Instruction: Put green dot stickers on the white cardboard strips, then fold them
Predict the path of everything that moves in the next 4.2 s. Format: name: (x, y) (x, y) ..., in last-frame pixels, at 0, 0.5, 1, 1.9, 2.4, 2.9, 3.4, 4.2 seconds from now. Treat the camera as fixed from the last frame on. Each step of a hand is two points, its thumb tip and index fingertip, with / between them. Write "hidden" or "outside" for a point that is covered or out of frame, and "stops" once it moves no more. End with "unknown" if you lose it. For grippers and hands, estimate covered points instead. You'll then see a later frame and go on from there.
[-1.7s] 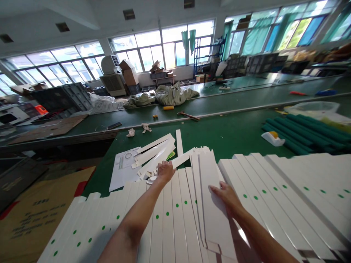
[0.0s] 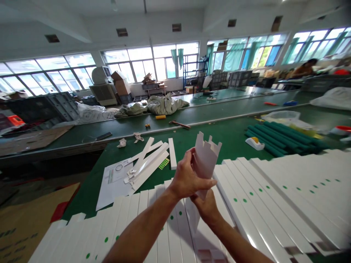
white cardboard carton sleeve: (203, 179) (195, 173) (192, 182) (188, 179) (185, 180) (191, 193) (191, 194) (185, 185)
left hand: (216, 182)/(199, 150) (202, 187)/(202, 160) (196, 185)/(196, 158) (176, 163)/(182, 153) (176, 164)/(177, 158) (215, 219)/(177, 161) (212, 202)/(176, 162) (206, 205)/(171, 163)
right hand: (188, 189)/(187, 181) (218, 173)/(213, 149) (201, 179)/(198, 179) (193, 171)/(191, 176) (189, 177)/(187, 179) (193, 193)/(189, 183) (193, 183)/(192, 190) (185, 172)/(195, 174)

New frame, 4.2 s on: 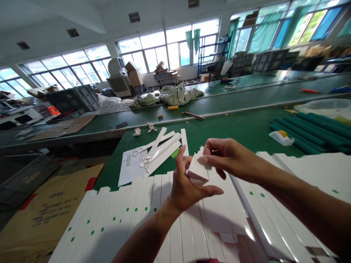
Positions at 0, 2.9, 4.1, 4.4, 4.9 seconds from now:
white cardboard carton sleeve: (199, 173) (126, 164) stops
white cardboard carton sleeve: hidden (213, 166) (197, 164) (202, 159) (201, 160)
left hand: (220, 193)/(185, 151) (228, 157)/(209, 144) (209, 143)/(201, 141) (211, 150)/(208, 148) (202, 144)/(205, 140)
right hand: (201, 158)/(211, 162) (207, 174)/(205, 164) (199, 176)/(198, 163) (218, 152)/(211, 142) (212, 155)/(207, 145)

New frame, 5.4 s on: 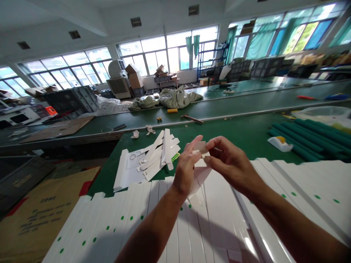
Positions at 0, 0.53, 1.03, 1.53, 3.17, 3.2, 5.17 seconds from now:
white cardboard carton sleeve: (200, 172) (198, 168) (206, 174) (208, 175) (187, 154) stops
white cardboard carton sleeve: hidden hidden hidden hidden (217, 182) (217, 182) (210, 176)
left hand: (198, 153)/(202, 140) (206, 163)/(189, 143) (222, 174)/(190, 143) (224, 174)/(187, 144) unknown
right hand: (206, 157)/(207, 154) (205, 157)/(198, 160) (208, 171)/(207, 161) (211, 169)/(214, 169) (208, 187)/(204, 175) (206, 188)/(202, 176) (213, 161)/(213, 162)

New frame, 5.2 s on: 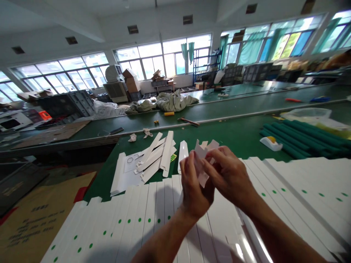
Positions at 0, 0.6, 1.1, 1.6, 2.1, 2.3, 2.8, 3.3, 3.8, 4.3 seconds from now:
white cardboard carton sleeve: (202, 172) (199, 184) (198, 183) (195, 189) (196, 189) (196, 189) (194, 190) (200, 187) (203, 190) (201, 188)
right hand: (204, 158)/(205, 160) (210, 162)/(205, 158) (206, 171)/(202, 164) (199, 167)/(197, 159) (196, 162)/(199, 165) (198, 160)/(198, 159) (199, 162)/(192, 165) (199, 183)/(197, 174) (201, 178)/(204, 181) (197, 179)/(203, 175)

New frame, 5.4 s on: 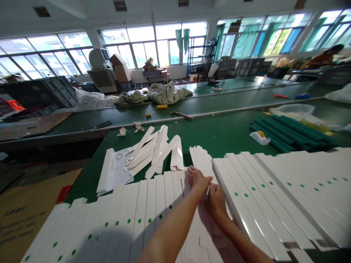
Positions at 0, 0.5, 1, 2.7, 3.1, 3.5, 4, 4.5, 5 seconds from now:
white cardboard carton sleeve: (202, 194) (204, 198) (198, 202) (181, 163) (190, 177) (191, 188) (190, 185) (187, 191) (190, 190)
left hand: (211, 179)/(192, 168) (212, 187)/(197, 168) (207, 180)/(189, 161) (187, 165)/(175, 161) unknown
right hand: (204, 195)/(206, 185) (212, 193)/(213, 194) (214, 176)/(214, 177) (192, 172)/(196, 148) (191, 162)/(193, 162) (197, 171)/(197, 180) (196, 176)/(197, 167) (191, 167)/(190, 160) (195, 176)/(187, 176)

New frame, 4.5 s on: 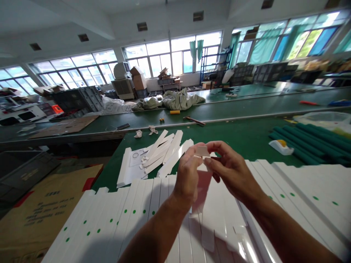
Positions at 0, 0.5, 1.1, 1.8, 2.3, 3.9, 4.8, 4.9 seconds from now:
white cardboard carton sleeve: (201, 179) (204, 178) (210, 188) (207, 186) (204, 181) (194, 154) hidden hidden
white cardboard carton sleeve: hidden hidden hidden hidden hidden (215, 164) (198, 161) (198, 160)
left hand: (202, 159)/(204, 144) (225, 179)/(191, 149) (222, 186)/(193, 157) (214, 189)/(188, 160) (217, 190)/(187, 162) (232, 170)/(214, 147) (209, 162)/(200, 156) (207, 159)/(196, 156)
right hand: (205, 158)/(204, 153) (208, 165)/(201, 165) (209, 180)/(206, 175) (209, 176)/(211, 175) (204, 159)/(213, 164) (198, 181)/(197, 166) (193, 182)/(194, 174) (203, 172)/(202, 159)

